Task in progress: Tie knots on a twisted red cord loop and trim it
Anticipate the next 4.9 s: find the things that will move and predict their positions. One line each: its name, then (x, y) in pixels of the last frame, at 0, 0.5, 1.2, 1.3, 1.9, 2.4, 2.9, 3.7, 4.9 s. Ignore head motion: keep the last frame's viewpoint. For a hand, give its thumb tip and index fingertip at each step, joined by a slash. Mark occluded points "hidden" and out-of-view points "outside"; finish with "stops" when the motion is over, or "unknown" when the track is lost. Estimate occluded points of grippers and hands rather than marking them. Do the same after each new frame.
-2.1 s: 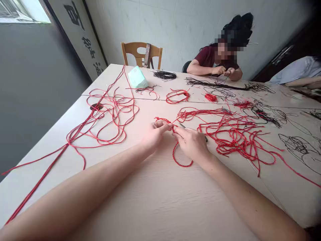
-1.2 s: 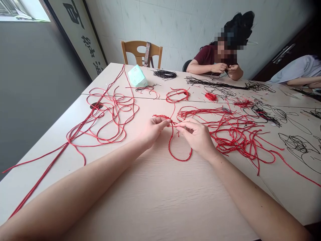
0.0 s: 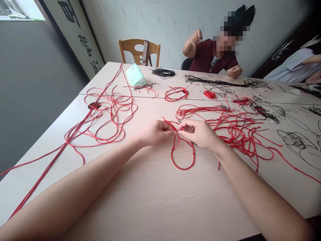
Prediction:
twisted red cord loop: (178, 139) (179, 140) (177, 136) (178, 136) (178, 135) (176, 137) (178, 135) (176, 136) (169, 132)
left hand: (177, 134)/(175, 138) (176, 129)/(173, 132) (177, 127)/(173, 131) (176, 126)/(174, 129) (175, 127)/(174, 125) (171, 130)/(170, 133) (177, 124)/(172, 125) (172, 129)/(171, 130) (167, 118)/(164, 121)
right hand: (180, 132)/(179, 132) (181, 128)/(178, 129) (178, 127)/(179, 126) (179, 126)/(181, 125) (179, 125)/(182, 125) (176, 130)/(177, 130) (179, 124)/(183, 124) (176, 127)/(178, 127) (177, 125)/(179, 127)

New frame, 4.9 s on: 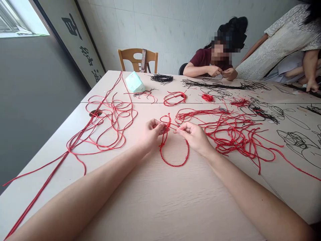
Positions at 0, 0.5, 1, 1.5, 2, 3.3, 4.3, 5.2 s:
twisted red cord loop: (169, 137) (173, 136) (173, 135) (175, 140) stops
left hand: (166, 123)/(163, 126) (169, 123)/(166, 127) (169, 123)/(169, 125) (174, 128)/(173, 133) (175, 130)/(173, 134) (175, 131)/(175, 133) (176, 128)/(175, 131) (175, 131)/(173, 134)
right hand: (176, 130)/(178, 131) (183, 124)/(185, 126) (185, 122)/(187, 124) (185, 124)/(184, 120) (179, 137)/(180, 139) (175, 131)/(175, 129) (181, 124)/(181, 123) (177, 130)/(174, 126)

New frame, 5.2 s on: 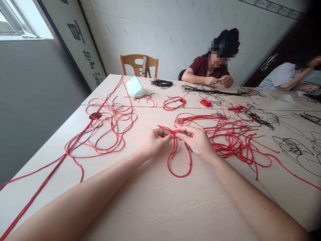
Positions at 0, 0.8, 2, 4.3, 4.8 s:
twisted red cord loop: (176, 145) (182, 148) (181, 150) (174, 140) (177, 144)
left hand: (174, 135)/(172, 138) (172, 143)/(176, 147) (176, 145)/(175, 152) (173, 132)/(170, 135) (175, 134)/(173, 137)
right hand: (176, 134)/(173, 130) (183, 129)/(185, 131) (182, 129)/(185, 131) (153, 177)/(149, 186) (185, 134)/(175, 129)

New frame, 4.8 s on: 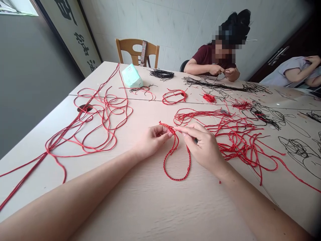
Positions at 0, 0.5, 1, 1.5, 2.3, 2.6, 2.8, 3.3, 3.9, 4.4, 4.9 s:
twisted red cord loop: (176, 145) (176, 144) (175, 146) (176, 145) (176, 149) (177, 147) (178, 147) (179, 147) (178, 148) (177, 149) (176, 153)
left hand: (174, 134)/(172, 137) (173, 134)/(172, 137) (174, 135)/(172, 140) (174, 133)/(173, 135) (175, 140)/(176, 139) (175, 138)/(176, 135) (174, 135)/(175, 134) (175, 136)/(176, 136) (176, 137)/(174, 138) (177, 140)/(175, 139) (175, 145)/(172, 147)
right hand: (185, 134)/(174, 127) (186, 134)/(175, 131) (181, 138)/(180, 139) (176, 137)/(177, 136) (176, 138)/(176, 138) (178, 135)/(176, 132) (179, 134)/(174, 132) (178, 135)/(180, 129) (181, 136)/(175, 133) (182, 139)/(180, 128) (180, 142)/(174, 140)

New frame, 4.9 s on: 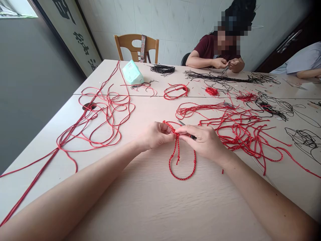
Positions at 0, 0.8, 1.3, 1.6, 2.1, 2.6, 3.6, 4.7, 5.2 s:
twisted red cord loop: (178, 145) (177, 143) (178, 140) (178, 140) (181, 141) (184, 141) (179, 139) stops
left hand: (177, 137)/(174, 140) (178, 133)/(178, 136) (179, 131)/(176, 134) (179, 131)/(176, 134) (179, 130)/(177, 135) (178, 134)/(178, 136) (175, 126)/(175, 131) (177, 128)/(178, 131) (178, 128)/(181, 129)
right hand: (182, 135)/(176, 133) (182, 133)/(180, 136) (183, 132)/(180, 132) (184, 132)/(182, 134) (185, 125)/(186, 129) (187, 122)/(186, 126) (177, 132)/(176, 133) (187, 124)/(187, 127) (186, 126)/(182, 129)

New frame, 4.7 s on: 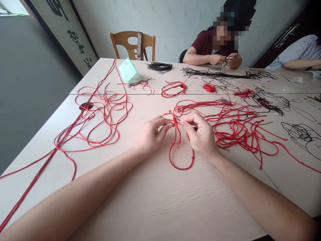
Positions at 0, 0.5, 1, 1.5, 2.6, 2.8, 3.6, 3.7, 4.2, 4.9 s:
right hand: (183, 121)/(183, 124) (183, 123)/(179, 126) (181, 124)/(179, 126) (179, 127)/(180, 127) (181, 131)/(183, 132) (189, 120)/(187, 122) (184, 120)/(185, 124) (184, 120)/(185, 124) (175, 125)/(173, 128) (175, 125)/(173, 134)

